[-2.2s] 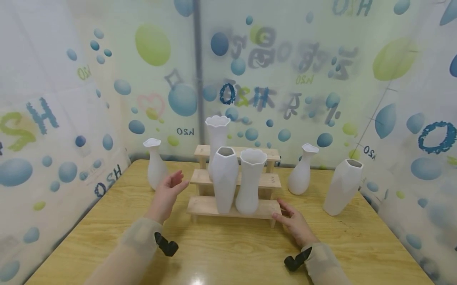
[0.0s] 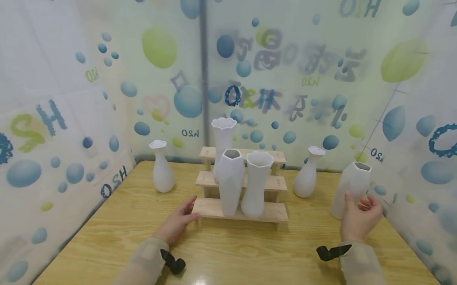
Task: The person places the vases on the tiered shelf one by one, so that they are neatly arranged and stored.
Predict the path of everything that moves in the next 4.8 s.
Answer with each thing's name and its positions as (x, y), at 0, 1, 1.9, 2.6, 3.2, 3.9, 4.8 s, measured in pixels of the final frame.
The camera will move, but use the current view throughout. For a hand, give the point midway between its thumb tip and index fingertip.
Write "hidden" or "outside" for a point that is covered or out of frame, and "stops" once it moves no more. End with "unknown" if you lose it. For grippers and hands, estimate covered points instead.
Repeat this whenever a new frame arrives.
white faceted vase: (351, 188) (351, 190) (351, 188) (341, 180) (325, 168) (304, 159) (283, 155)
right hand: (353, 194) (345, 187) (349, 187) (335, 177) (323, 166) (300, 156) (277, 154)

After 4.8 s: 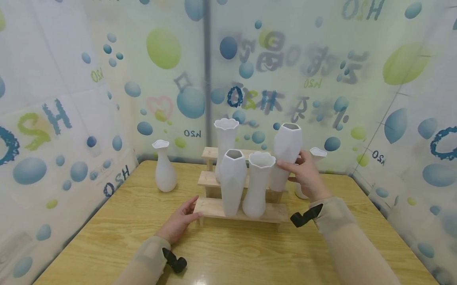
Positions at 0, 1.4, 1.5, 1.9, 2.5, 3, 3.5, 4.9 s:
white faceted vase: (285, 156) (273, 152) (272, 152) (269, 150) stops
right hand: (279, 155) (270, 153) (270, 153) (268, 152) (265, 152) (266, 152) (267, 154) (311, 173)

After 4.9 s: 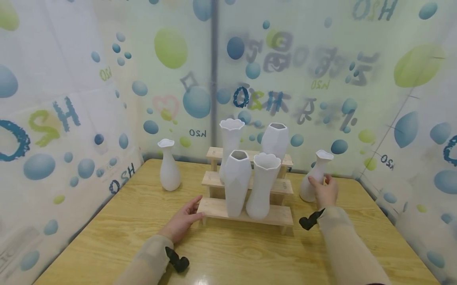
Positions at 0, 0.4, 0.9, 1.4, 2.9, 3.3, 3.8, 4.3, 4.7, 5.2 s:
white narrow-necked bulb vase: (314, 178) (314, 178) (314, 177) (315, 176) (325, 147) (320, 137) (306, 132) (298, 130) (293, 129) (290, 127)
right hand: (317, 176) (312, 179) (311, 180) (312, 177) (322, 148) (316, 139) (303, 133) (293, 132) (289, 132) (285, 133)

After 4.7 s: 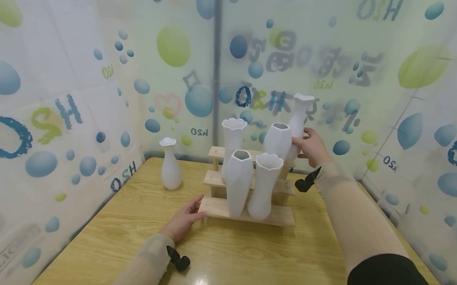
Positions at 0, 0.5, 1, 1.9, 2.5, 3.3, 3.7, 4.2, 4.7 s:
white narrow-necked bulb vase: (296, 129) (293, 127) (289, 126) (287, 124) stops
right hand: (291, 132) (288, 133) (285, 132) (283, 134) (284, 134) (295, 144) (305, 159) (303, 182) (292, 204)

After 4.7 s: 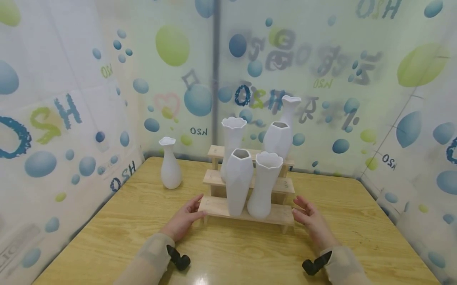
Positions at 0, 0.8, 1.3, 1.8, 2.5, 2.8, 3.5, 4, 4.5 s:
left hand: (201, 202) (201, 202) (195, 197) (172, 184) (161, 169) (163, 169) (168, 169) stops
right hand: (291, 202) (285, 212) stops

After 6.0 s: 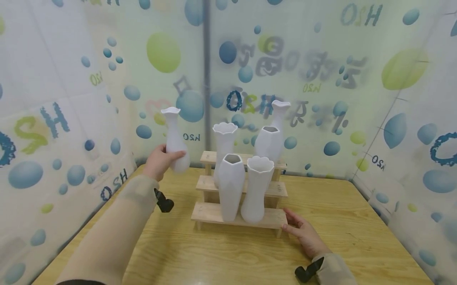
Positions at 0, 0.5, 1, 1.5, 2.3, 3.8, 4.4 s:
white narrow-necked bulb vase: (176, 142) (184, 131) (195, 128) (204, 128) (209, 127) (215, 127) (215, 126)
left hand: (175, 149) (183, 138) (193, 135) (202, 135) (208, 134) stops

